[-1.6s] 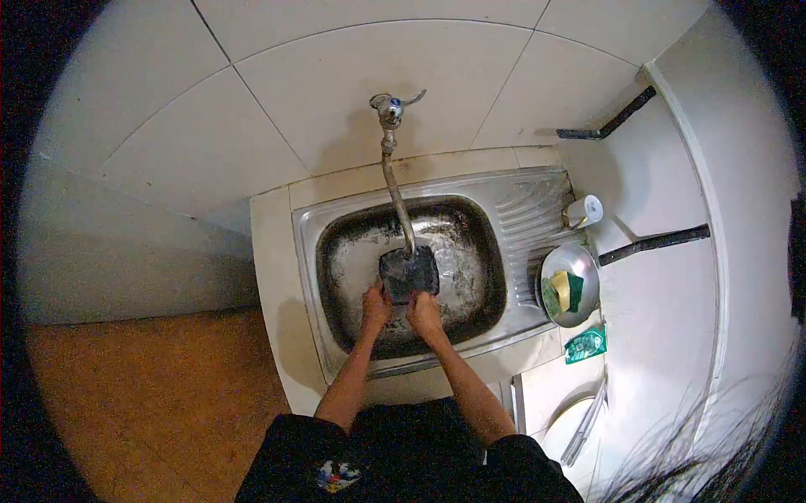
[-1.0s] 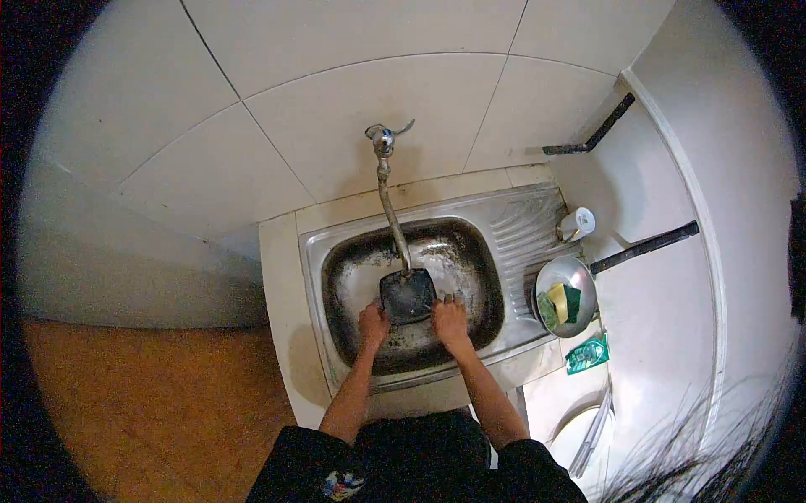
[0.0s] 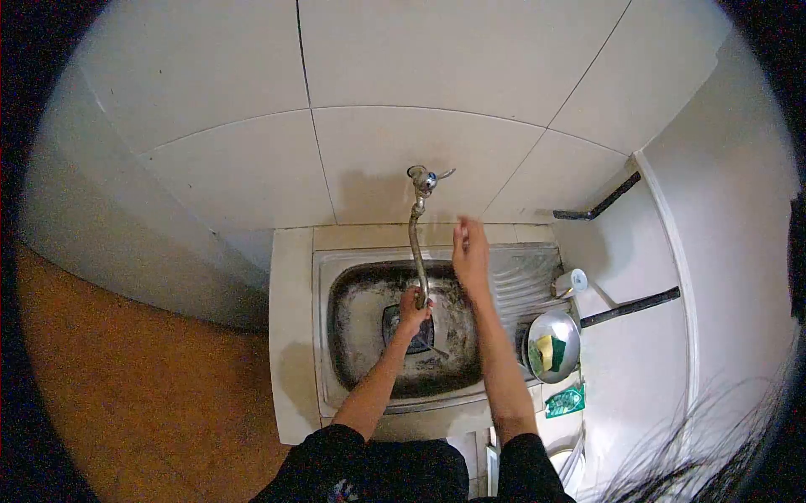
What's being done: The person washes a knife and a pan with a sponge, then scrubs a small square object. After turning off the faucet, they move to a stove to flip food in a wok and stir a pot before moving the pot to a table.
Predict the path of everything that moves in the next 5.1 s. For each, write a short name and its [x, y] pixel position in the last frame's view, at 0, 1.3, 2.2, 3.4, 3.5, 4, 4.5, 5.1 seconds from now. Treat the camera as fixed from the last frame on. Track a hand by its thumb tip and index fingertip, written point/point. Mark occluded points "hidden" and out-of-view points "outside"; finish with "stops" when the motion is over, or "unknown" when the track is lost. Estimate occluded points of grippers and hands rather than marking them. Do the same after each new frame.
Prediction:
chrome faucet lever: [435, 179] [432, 184] [430, 196] [424, 188] [427, 187] [427, 187] [427, 187] hidden
left hand: [426, 296]/[425, 294] [408, 300]/[409, 305] [446, 227]/[430, 210] [444, 204]/[435, 207] [447, 207]/[440, 211] [493, 425]/[482, 421] outside outside
right hand: [458, 226]/[461, 219] [433, 199]/[437, 206] [561, 343]/[550, 326] [563, 426]/[554, 410] [602, 453]/[586, 439] [510, 448]/[516, 438] outside outside

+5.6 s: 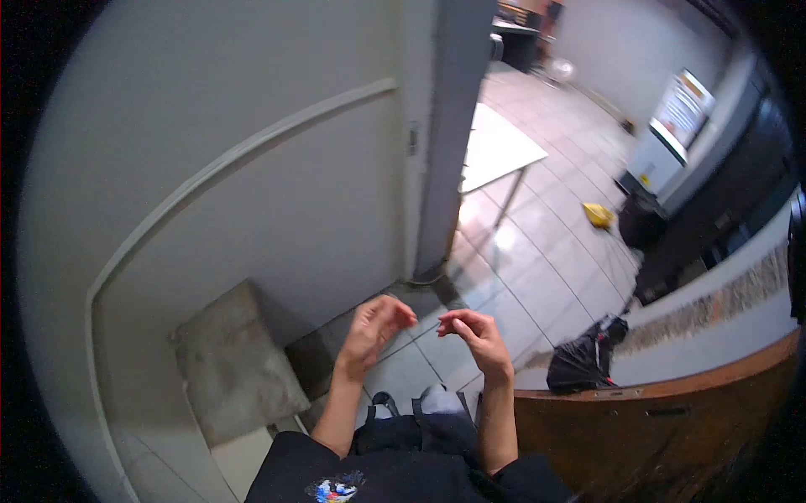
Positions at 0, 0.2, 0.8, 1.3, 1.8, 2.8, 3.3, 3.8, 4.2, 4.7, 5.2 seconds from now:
left hand: [391, 305]/[407, 311] [415, 249]/[444, 258] [548, 212]/[556, 206] [593, 169]/[598, 166] [598, 133]/[597, 131] [540, 75]/[538, 72] [490, 52]/[486, 51] [457, 51]/[450, 49] [428, 40]/[423, 40] [399, 36]/[394, 39] [377, 41]/[375, 44]
right hand: [455, 323]/[445, 321] [558, 317]/[559, 311] [573, 228]/[578, 229] [604, 177]/[607, 175] [605, 144]/[607, 140] [548, 80]/[545, 77] [498, 54]/[496, 52] [458, 57]/[454, 58] [421, 43]/[417, 43] [364, 49]/[360, 45] [363, 40]/[360, 40]

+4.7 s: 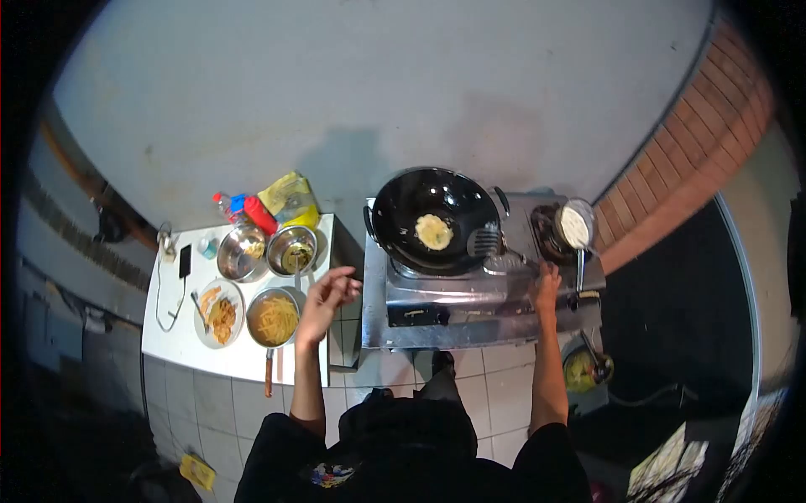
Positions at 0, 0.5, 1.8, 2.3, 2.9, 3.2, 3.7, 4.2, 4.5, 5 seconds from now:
slotted metal spatula: [506, 251] [510, 244] [474, 209] [466, 209] [475, 205] [471, 198] [448, 189] [476, 202] [465, 209] [458, 213]
round yellow fritter: [433, 231] [433, 231] [430, 228] [420, 229] [434, 226] [436, 222] [415, 216] [436, 223] [420, 226] [415, 226]
left hand: [345, 282]/[352, 272] [359, 219]/[354, 216] [366, 220]/[360, 215] stops
right hand: [535, 280]/[541, 264] [545, 266]/[547, 258] [488, 187]/[494, 193] [483, 193]/[487, 203] [487, 190]/[493, 200] [478, 177]/[487, 186] [451, 162]/[460, 171] [484, 183]/[492, 191] [481, 192]/[483, 203] [479, 196]/[476, 209]

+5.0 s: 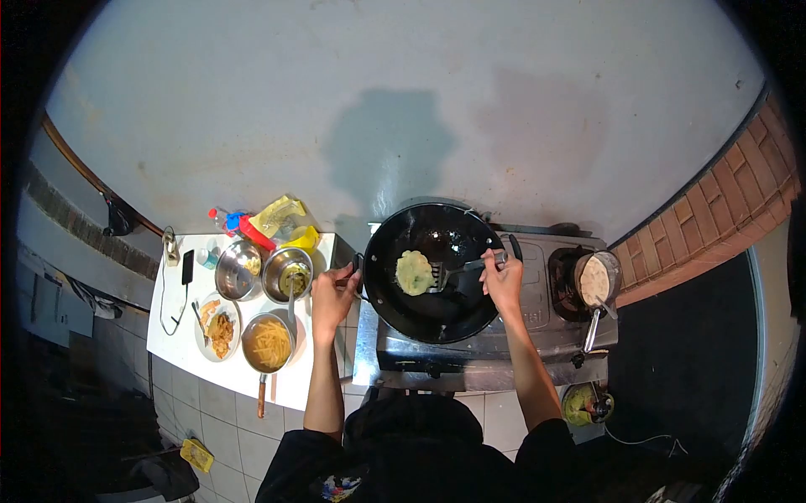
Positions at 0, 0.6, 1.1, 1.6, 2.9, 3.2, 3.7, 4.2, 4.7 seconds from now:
slotted metal spatula: [461, 269] [470, 266] [447, 267] [420, 277] [472, 280] [475, 278] [475, 285] stops
round yellow fritter: [413, 273] [438, 272] [420, 276] [405, 288] [432, 277] stops
right hand: [488, 250]/[484, 263] [487, 247]/[491, 255] [455, 249]/[462, 257] [423, 281]/[429, 277] [497, 271]/[497, 276] [497, 269]/[498, 273] [497, 276]/[497, 282] stops

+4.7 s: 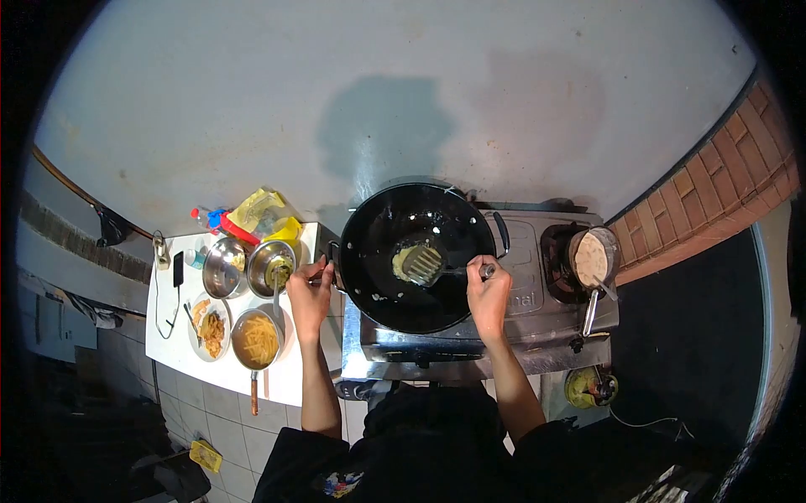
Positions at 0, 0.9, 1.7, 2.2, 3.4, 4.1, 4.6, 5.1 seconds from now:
slotted metal spatula: [450, 269] [450, 269] [502, 296] [503, 301] [506, 294] stops
left hand: [330, 266]/[324, 261] [329, 266]/[324, 260] [331, 256]/[320, 252] [335, 254]/[322, 254] [367, 444]/[360, 419] outside [426, 490]/[424, 474] [365, 471]/[366, 457]
right hand: [477, 260]/[475, 266] [478, 258]/[471, 268] [529, 330]/[525, 309] [545, 329]/[546, 313] [567, 433]/[563, 404] outside [452, 476]/[447, 469] [388, 453]/[382, 449]

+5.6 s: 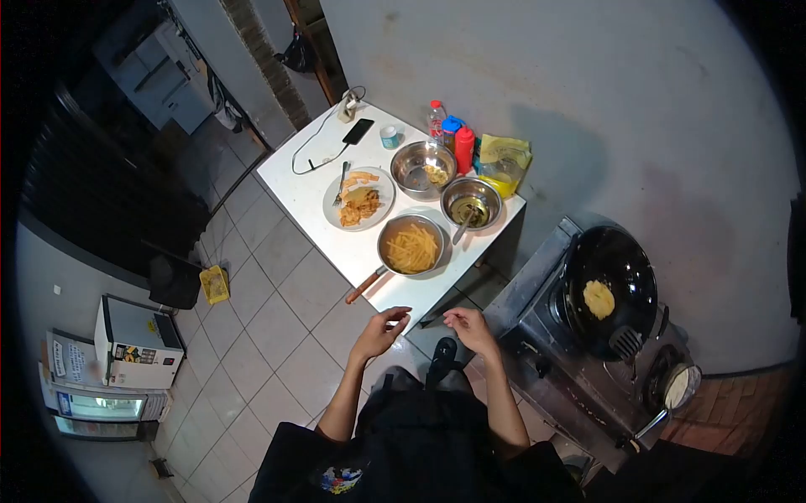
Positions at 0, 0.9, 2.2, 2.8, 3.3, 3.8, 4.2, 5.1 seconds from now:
left hand: [409, 321]/[410, 311] [376, 289]/[369, 290] [385, 288]/[372, 296] [389, 287]/[375, 295] [384, 287]/[373, 289] [400, 306]/[404, 299] [379, 347]/[402, 341] [577, 449]/[576, 450]
right hand: [452, 318]/[446, 316] [460, 245]/[458, 248] [483, 237]/[482, 243] [487, 229]/[482, 239] [459, 258]/[457, 273] [443, 337]/[435, 332] [405, 399]/[410, 356] [605, 474]/[606, 461]

